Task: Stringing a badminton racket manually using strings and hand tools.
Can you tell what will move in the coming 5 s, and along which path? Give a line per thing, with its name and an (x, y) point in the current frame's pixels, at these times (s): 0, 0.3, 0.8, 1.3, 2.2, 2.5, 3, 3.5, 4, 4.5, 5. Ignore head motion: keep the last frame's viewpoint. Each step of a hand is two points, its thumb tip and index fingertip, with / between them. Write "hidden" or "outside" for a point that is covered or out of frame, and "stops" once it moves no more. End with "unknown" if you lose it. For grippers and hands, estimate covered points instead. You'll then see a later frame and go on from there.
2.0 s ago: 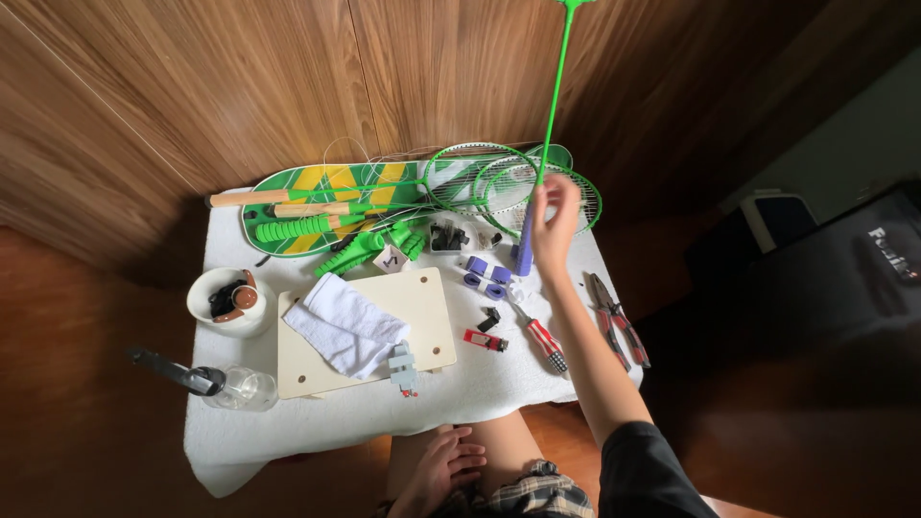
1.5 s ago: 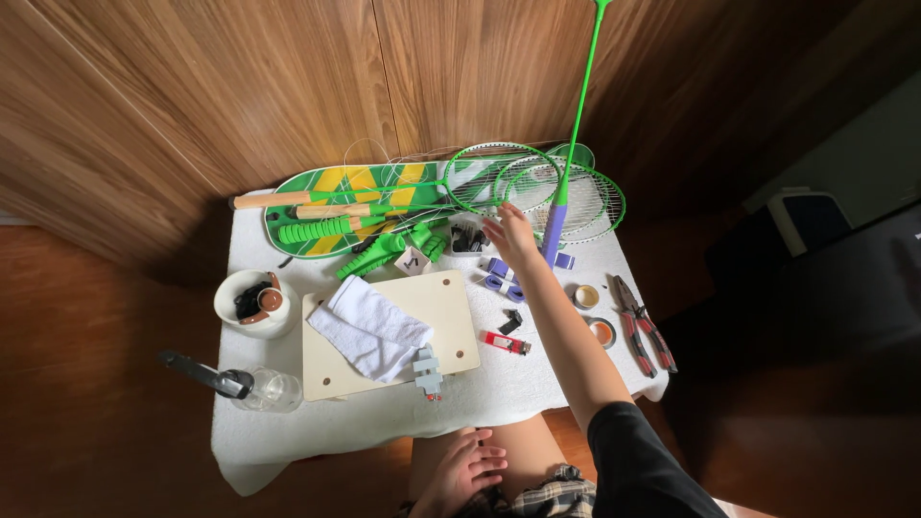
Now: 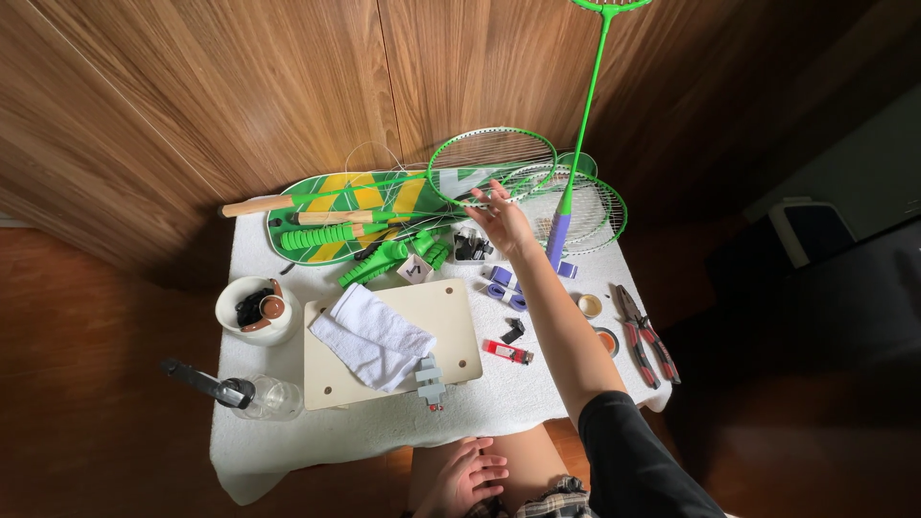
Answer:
partly strung green racket with bare wooden handle: (389, 180) (384, 174) (369, 173) (360, 162) (437, 108) (571, 192) (662, 249) (720, 303) (712, 291) (772, 275) (761, 300)
loose white racket string: (373, 165) (373, 165) (373, 165) (373, 165) (373, 165) (373, 165) (373, 165) (508, 194) (607, 215) (682, 231) (660, 482)
left hand: (472, 444)/(489, 442) (472, 443)/(489, 440) (473, 442)/(491, 437) (475, 442)/(492, 437) (470, 436)/(489, 431) (470, 438)/(488, 433) (495, 352)/(498, 328) (476, 219)/(478, 189) (443, 166)/(437, 155) (540, 154)/(550, 175) (652, 482)/(646, 488)
right hand: (495, 192)/(492, 178) (491, 193)/(488, 174) (489, 189)/(483, 176) (490, 187)/(483, 173) (668, 242)/(669, 208) (777, 356)/(778, 337) (840, 441)/(853, 424) (876, 484)/(888, 472) (871, 471)/(870, 457) (876, 481)/(888, 471) (912, 496)/(919, 488)

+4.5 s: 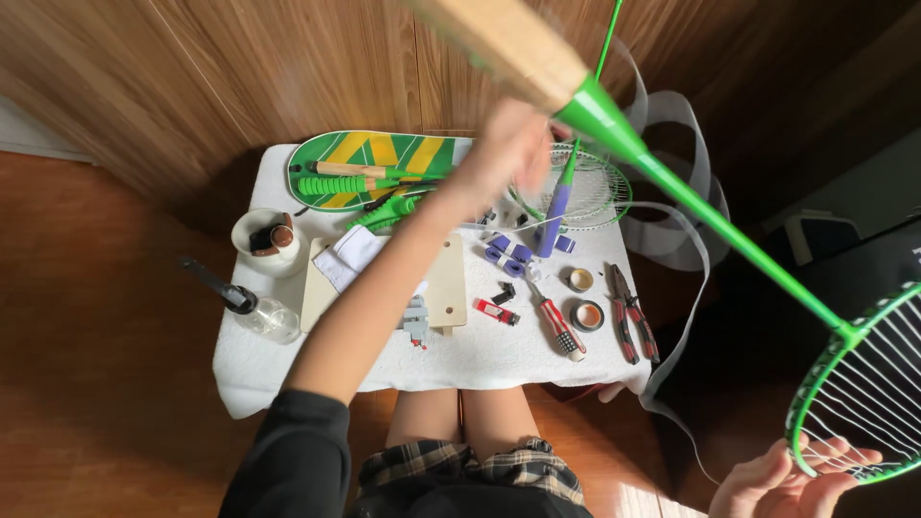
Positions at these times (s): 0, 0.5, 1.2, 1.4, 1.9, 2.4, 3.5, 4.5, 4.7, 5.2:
partly strung green racket with bare wooden handle: (755, 252) (739, 264) (524, 304) (505, 311) (584, 279) (590, 268) (552, 261) (538, 267) (539, 267) (501, 292)
white cloth: (350, 259) (350, 259) (350, 259) (350, 259) (376, 263) (385, 250) (278, 286) (262, 282) stops
clear spray bottle with black nozzle: (259, 311) (259, 311) (259, 311) (259, 311) (259, 311) (259, 311) (259, 311) (270, 277) (272, 268) (266, 266)
loose white racket string: (662, 187) (622, 452) (515, 417) stops
left hand: (543, 114)/(551, 137) (618, 455)/(613, 463) (387, 426)/(389, 400) (321, 393)/(314, 378) (366, 302)/(392, 260) (364, 283)/(363, 247) (266, 316)/(260, 288) (299, 303)/(268, 281) (302, 298)/(273, 277) (310, 299)/(266, 282)
right hand: (841, 476)/(853, 467) (868, 485)/(875, 477) (701, 380)/(689, 368) (679, 375)/(668, 355) (720, 390)/(717, 375) (725, 385)/(722, 368) (697, 380)/(691, 374) (692, 378)/(686, 362) (692, 378)/(686, 360) (667, 371)/(656, 355)

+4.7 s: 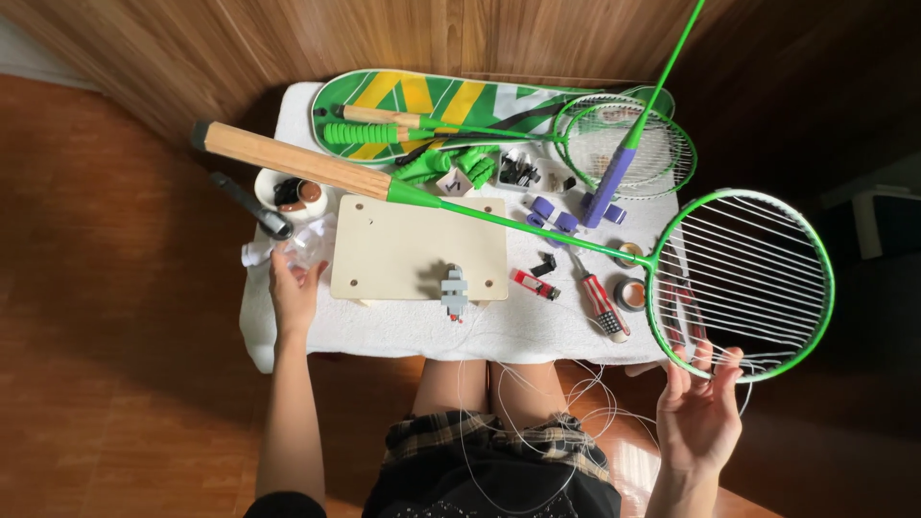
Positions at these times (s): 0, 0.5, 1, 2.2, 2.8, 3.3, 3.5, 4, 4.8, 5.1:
partly strung green racket with bare wooden handle: (576, 242) (532, 266) (458, 289) (433, 287) stops
left hand: (320, 264)/(290, 241) (328, 265)/(282, 246) (321, 317)/(291, 303) (389, 287)/(397, 281) stops
right hand: (740, 373)/(736, 353) (712, 362)/(701, 345) (631, 352)/(618, 333) (585, 350)/(575, 330) (588, 353)/(579, 332) (573, 365)/(558, 337) (506, 375)/(496, 355) (451, 353)/(459, 314) (446, 360)/(446, 312) (455, 356)/(488, 306)

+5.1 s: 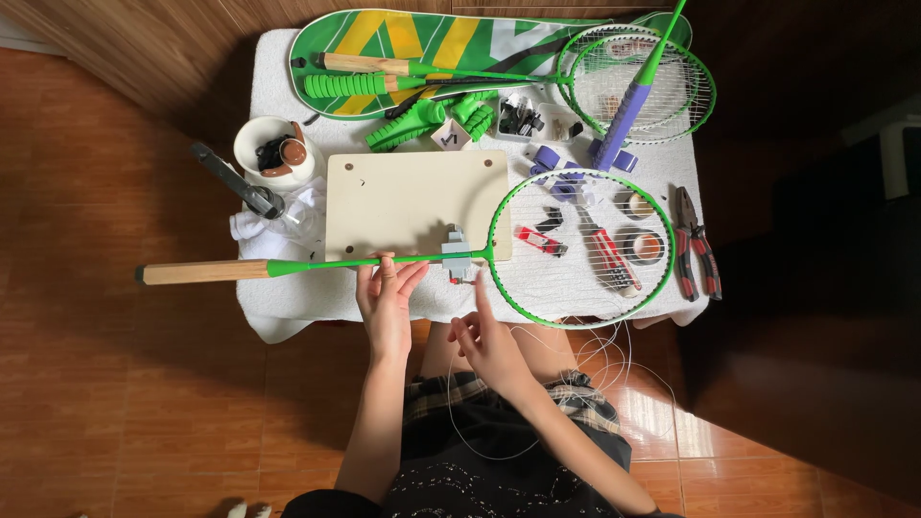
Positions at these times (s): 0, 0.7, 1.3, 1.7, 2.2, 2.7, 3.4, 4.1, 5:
left hand: (386, 260)/(393, 255) (386, 260)/(392, 254) (386, 259)/(392, 254) (386, 259)/(393, 254) (384, 259)/(391, 254) (383, 260)/(391, 255) (385, 260)/(392, 255) (395, 267)/(412, 280) (455, 258)/(465, 240)
right hand: (457, 326)/(489, 273) (474, 283)/(439, 283) (472, 276)/(442, 290) (454, 295)/(479, 276) (446, 284)/(472, 276) (448, 283)/(465, 284) (450, 283)/(459, 302) (455, 282)/(443, 284) (453, 284)/(438, 303)

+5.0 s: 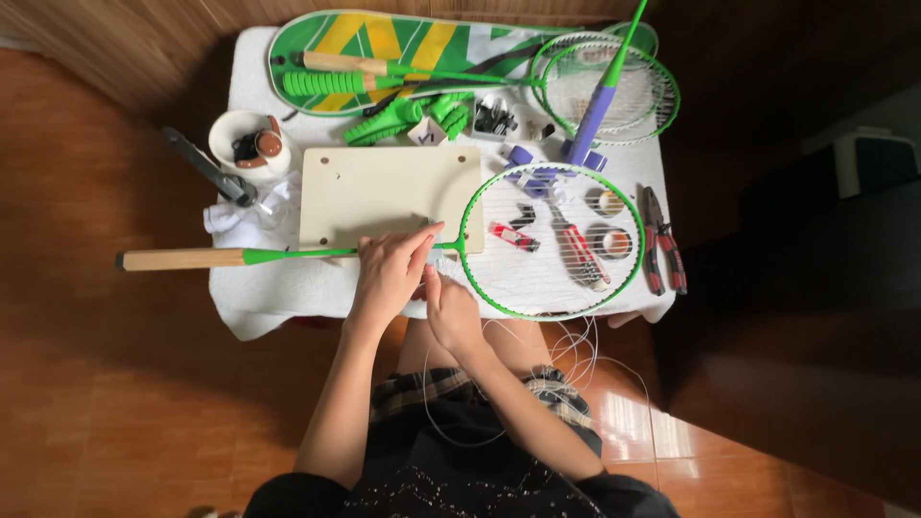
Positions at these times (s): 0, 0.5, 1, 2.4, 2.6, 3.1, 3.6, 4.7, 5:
loose white racket string: (553, 363) (553, 363) (553, 363) (523, 374) (525, 371) (524, 374) (525, 373) (529, 365) (530, 366)
left hand: (430, 243)/(440, 226) (428, 244)/(442, 227) (428, 241)/(437, 226) (471, 219)/(469, 192) (469, 221)/(470, 193) (468, 217)/(465, 214) stops
right hand: (430, 270)/(416, 291) (435, 264)/(413, 298) (556, 404)/(523, 389) (571, 189)/(568, 174) (569, 182)/(566, 178) (576, 183)/(574, 189) (599, 167)/(588, 162) (574, 180)/(583, 165) (603, 186)/(611, 176)

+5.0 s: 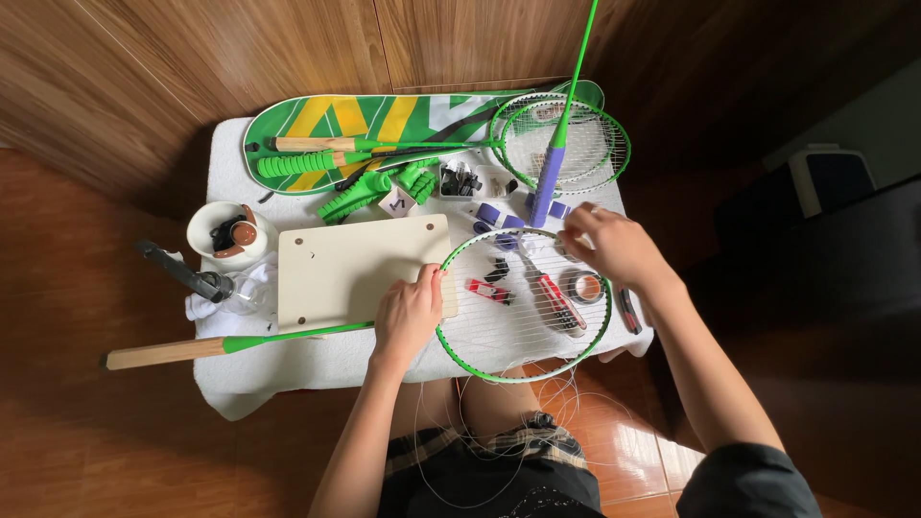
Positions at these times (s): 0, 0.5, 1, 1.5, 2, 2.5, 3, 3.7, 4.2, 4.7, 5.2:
loose white racket string: (515, 414) (508, 423) (510, 420) (495, 420) (493, 420) stops
left hand: (440, 276)/(435, 275) (527, 249)/(526, 229) (510, 232)/(518, 230) (512, 235)/(514, 232) (505, 244)/(501, 245) (503, 242)/(496, 249) (514, 232)/(520, 222) (508, 237)/(522, 226) stops
right hand: (566, 239)/(572, 228) (598, 250)/(589, 252) (565, 254)/(553, 247) (516, 244)/(504, 247) (517, 245)/(506, 244) (518, 244)/(509, 244) (527, 242)/(522, 243) (529, 239)/(519, 236) (525, 248)/(516, 241) (523, 243)/(520, 236) (531, 243)/(533, 222)

